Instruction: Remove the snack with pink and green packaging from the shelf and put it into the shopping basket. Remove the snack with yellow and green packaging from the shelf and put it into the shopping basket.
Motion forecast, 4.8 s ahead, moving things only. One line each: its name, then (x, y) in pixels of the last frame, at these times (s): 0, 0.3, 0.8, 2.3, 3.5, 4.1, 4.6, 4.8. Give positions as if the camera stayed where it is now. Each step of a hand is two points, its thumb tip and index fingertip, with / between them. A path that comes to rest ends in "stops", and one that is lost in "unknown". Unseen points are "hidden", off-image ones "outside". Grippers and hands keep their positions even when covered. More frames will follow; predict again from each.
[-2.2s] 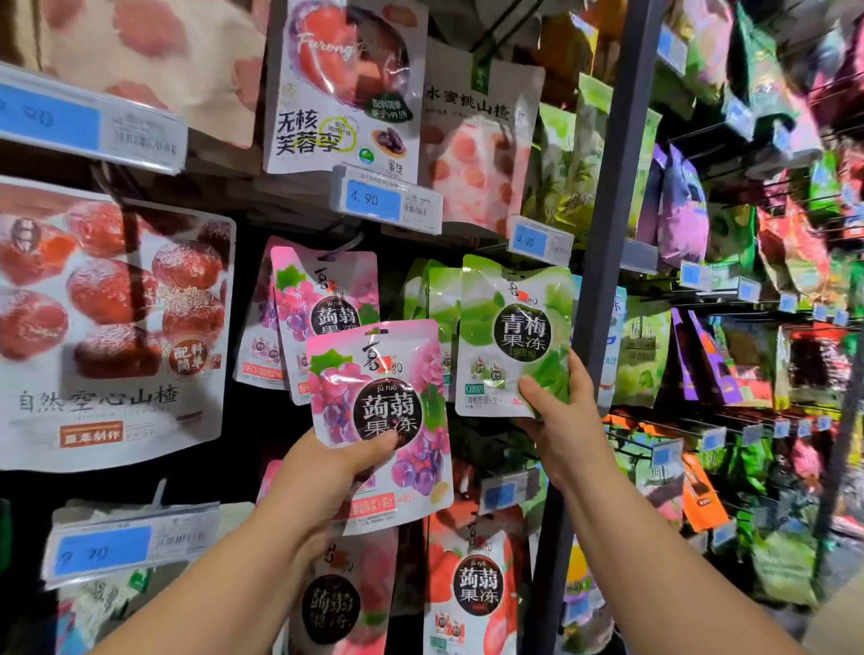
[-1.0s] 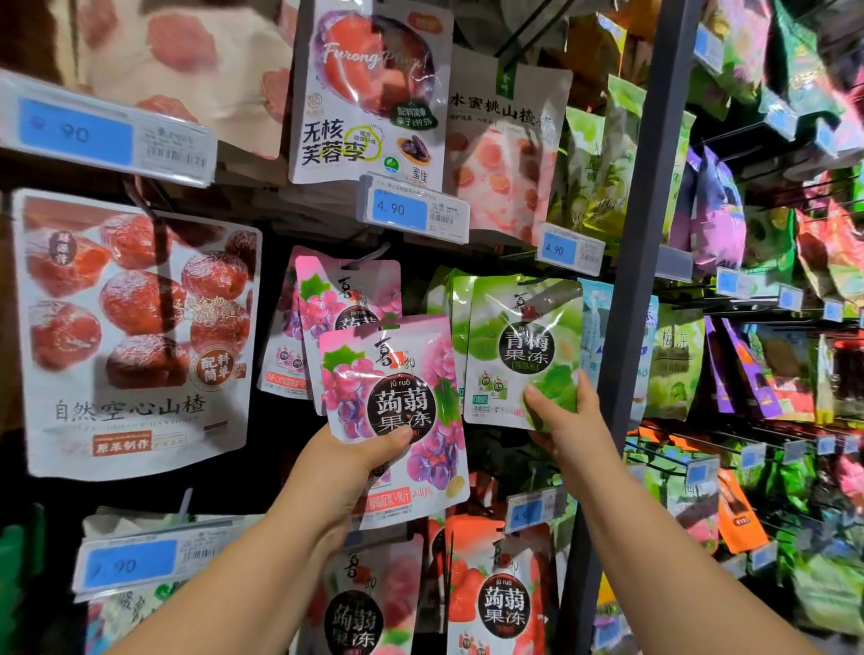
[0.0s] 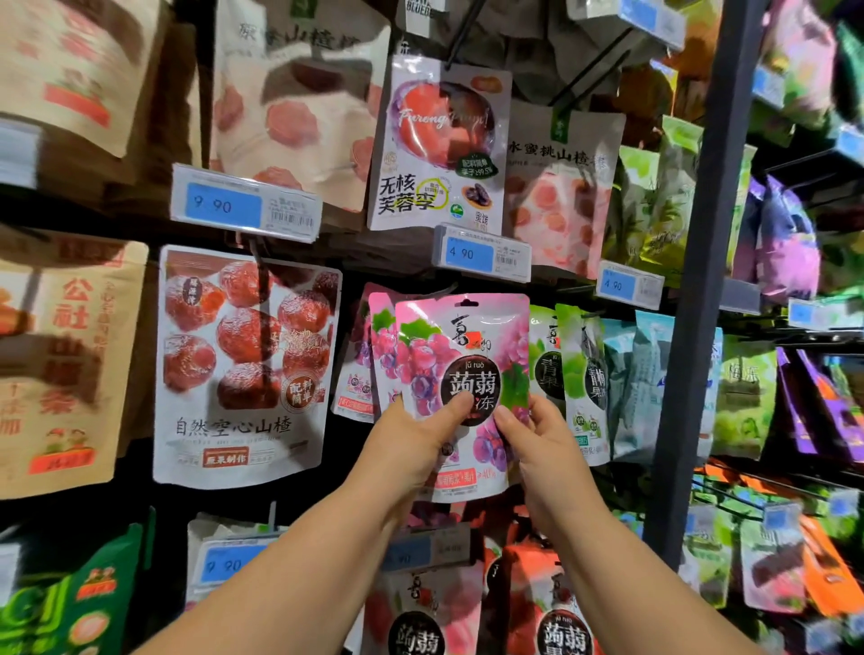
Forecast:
pink grape jelly pouch: (463, 394) (460, 376) (449, 371) (418, 358) hidden hidden hidden hidden
left hand: (471, 395)/(469, 397) (463, 354)/(456, 368) (432, 340)/(421, 352) (446, 461)/(410, 442) outside outside outside outside
right hand: (492, 409)/(486, 398) (485, 392)/(485, 388) (474, 385)/(469, 383) (537, 504)/(534, 509) unknown

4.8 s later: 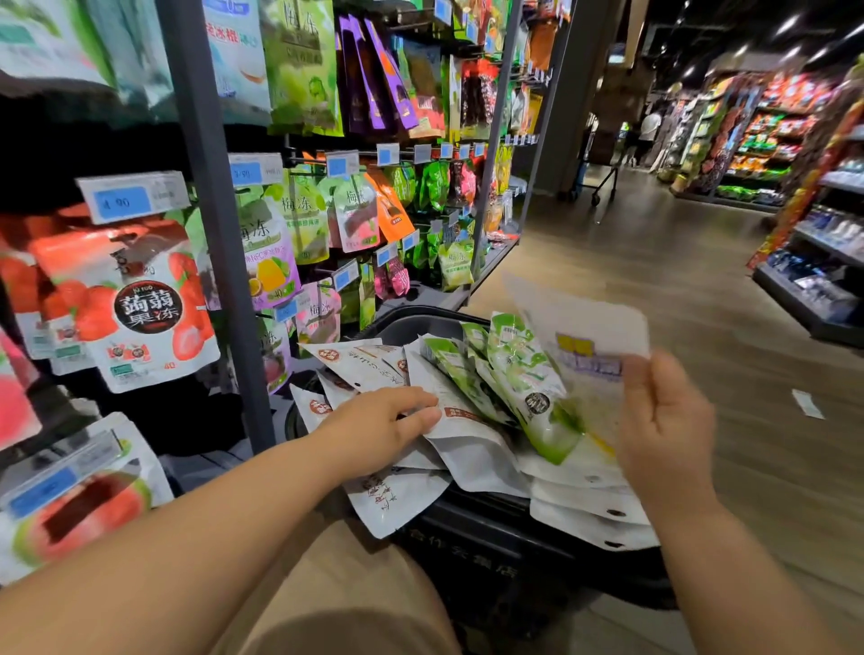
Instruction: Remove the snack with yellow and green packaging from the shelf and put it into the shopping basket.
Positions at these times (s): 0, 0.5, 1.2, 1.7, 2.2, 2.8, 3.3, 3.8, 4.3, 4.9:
white and yellow milk stick pouch: (583, 362) (544, 318) (394, 354) (386, 372) (386, 375) (384, 372) (388, 372) (392, 367) (325, 335) (168, 333)
green plum jelly pouch: (535, 394) (535, 394) (535, 394) (535, 394) (562, 369) (587, 353) (597, 361) (582, 363) (452, 289) (182, 330)
left hand: (438, 410)/(441, 395) (470, 380)/(453, 352) (392, 410)/(388, 385) (384, 427)/(381, 399) (384, 426)/(381, 405) (382, 424)/(379, 404) (386, 423)/(383, 404) (393, 423)/(388, 402) (326, 399)/(318, 372) (226, 412)/(208, 371)
right hand: (631, 357)/(610, 370) (635, 255)/(612, 245) (526, 313)/(508, 323) (515, 433)/(521, 393) (552, 398)/(540, 408) (609, 292)/(592, 298) (608, 328)/(654, 304) (557, 412)/(573, 383) (489, 352)/(492, 334) (296, 359)/(301, 333)

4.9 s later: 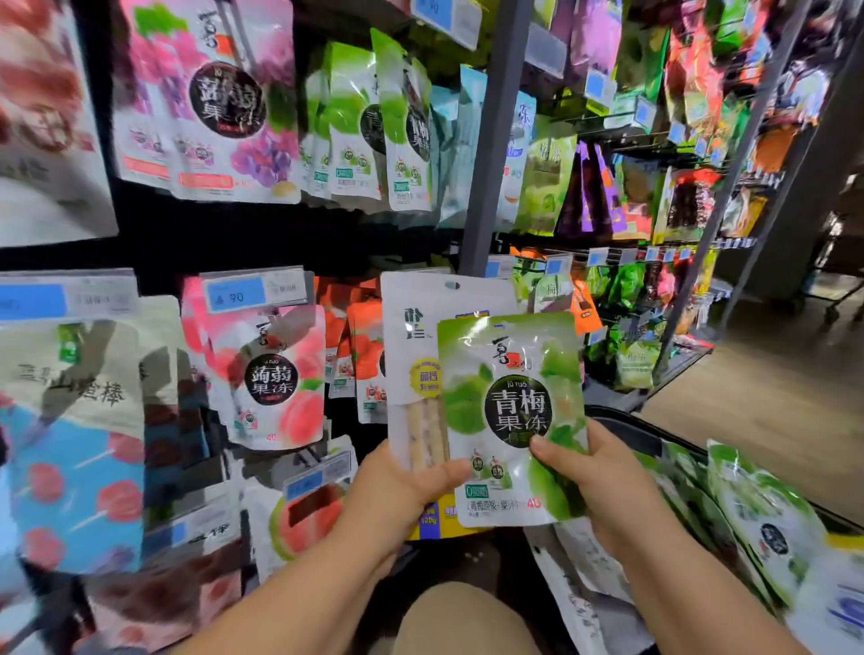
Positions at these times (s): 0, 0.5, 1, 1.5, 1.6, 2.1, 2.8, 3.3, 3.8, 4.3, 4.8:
white and yellow milk stick pouch: (421, 392) (339, 352) (323, 305) (308, 253) (302, 237) (285, 205) (284, 186) (266, 187) (126, 163) outside hidden
green plum jelly pouch: (514, 419) (428, 366) (433, 300) (444, 206) (443, 182) (426, 115) (407, 112) (412, 118) (384, 100) stops
left hand: (464, 475)/(457, 435) (404, 429)/(395, 398) (364, 374)/(354, 348) (338, 340)/(318, 304) (340, 330)/(303, 287) (308, 303)/(273, 266) (311, 275)/(274, 250) (291, 272)/(261, 247) (183, 272)/(163, 242) outside outside
right hand: (527, 445)/(530, 420) (438, 434)/(462, 360) (441, 356)/(476, 317) (450, 261)/(484, 239) (446, 243)/(466, 225) (430, 164)/(438, 159) (416, 150)/(420, 146) (427, 162)/(471, 163) (211, 211)/(228, 206) outside outside

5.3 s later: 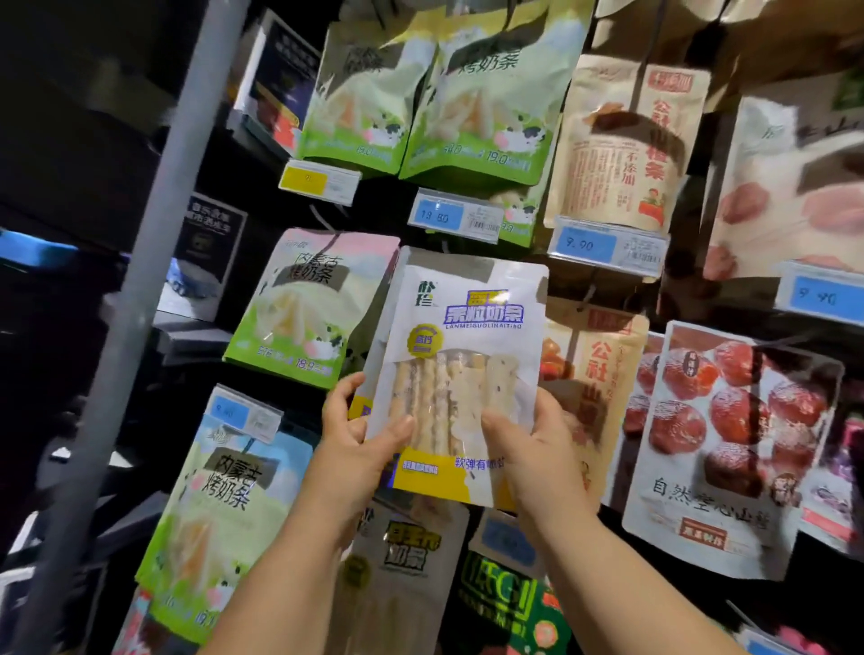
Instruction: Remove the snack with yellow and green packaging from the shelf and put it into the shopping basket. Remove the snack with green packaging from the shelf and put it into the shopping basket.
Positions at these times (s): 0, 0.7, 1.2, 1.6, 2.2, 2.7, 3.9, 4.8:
white and yellow milk stick pouch: (456, 375) (420, 350) (423, 352) (425, 353) (432, 352) hidden hidden hidden
left hand: (420, 417)/(373, 372) (385, 398)/(368, 358) (393, 415)/(368, 376) (395, 423)/(375, 393) (625, 488)/(619, 476) outside unknown
right hand: (481, 410)/(494, 379) (445, 381)/(457, 350) (432, 382)/(456, 357) (448, 396)/(458, 387) (671, 515)/(681, 516) outside unknown

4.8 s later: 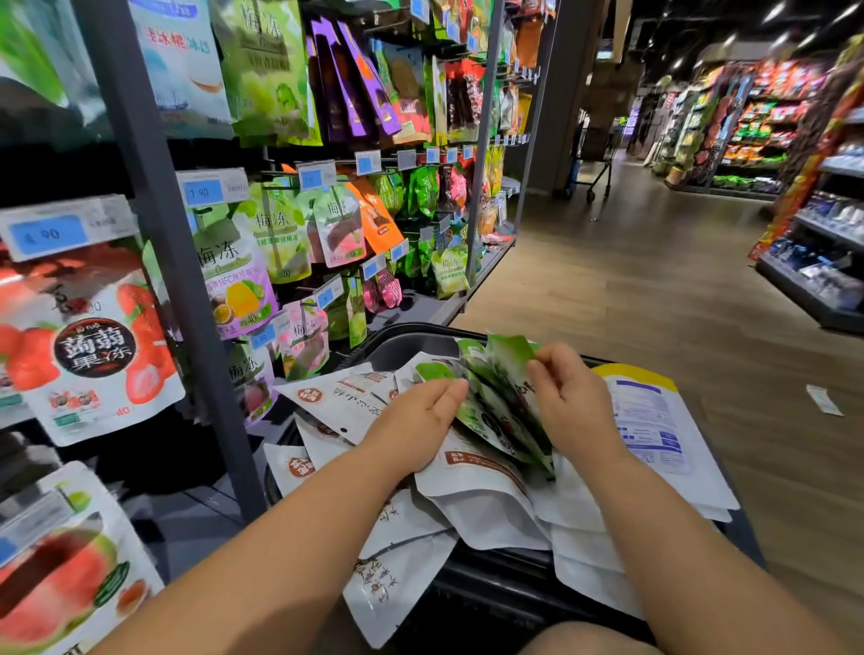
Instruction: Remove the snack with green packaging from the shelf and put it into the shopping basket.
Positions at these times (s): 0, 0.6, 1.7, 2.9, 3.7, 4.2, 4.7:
green plum jelly pouch: (517, 375) (514, 344) (426, 365) (399, 366) (401, 366) (392, 357) (353, 351)
green plum jelly pouch: hidden hidden (535, 395) (519, 386) (519, 389) (553, 375) (537, 349)
left hand: (463, 381)/(462, 377) (500, 402)/(463, 313) (433, 437)/(432, 395) (416, 430)/(417, 402) (417, 431)/(417, 401) (412, 421)/(412, 391) (383, 416)/(381, 388)
right hand: (530, 364)/(531, 376) (517, 249)/(506, 240) (531, 298)/(530, 301) (539, 390)/(527, 403) (529, 400)/(526, 402) (551, 338)/(543, 342) (529, 292)/(530, 294)

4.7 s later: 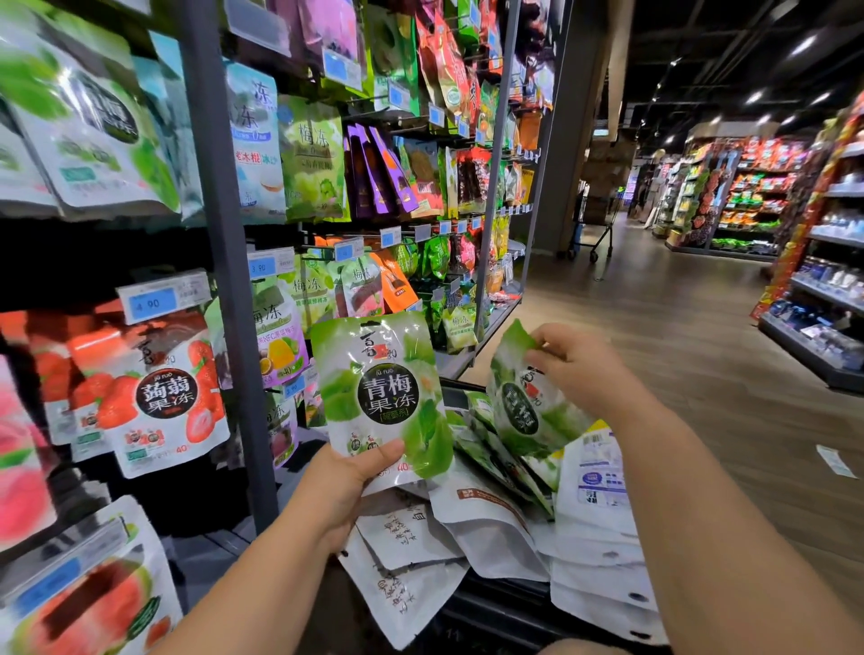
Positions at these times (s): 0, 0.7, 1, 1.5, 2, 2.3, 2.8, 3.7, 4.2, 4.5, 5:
green plum jelly pouch: (382, 398) (344, 381) (351, 390) (336, 393) (287, 386) (230, 380) (71, 322) outside outside outside outside
green plum jelly pouch: (531, 398) (471, 395) (462, 407) (462, 410) (447, 406) (420, 376) (226, 298) (86, 88) (69, 82) (47, 87) (17, 50)
left hand: (406, 453)/(403, 430) (363, 440)/(357, 406) (366, 446)/(358, 414) (354, 456)/(346, 421) (305, 449)/(297, 413) (254, 446)/(246, 412) (132, 396)/(115, 350) outside outside outside outside
right hand: (526, 352)/(526, 354) (463, 314)/(457, 310) (452, 336)/(448, 322) (473, 385)/(500, 347) (427, 472)/(438, 439) (402, 445)/(429, 401) (247, 363)/(268, 320) (147, 143)/(162, 120) (133, 129)/(131, 109) (112, 136)/(107, 116) (117, 134)/(102, 162)

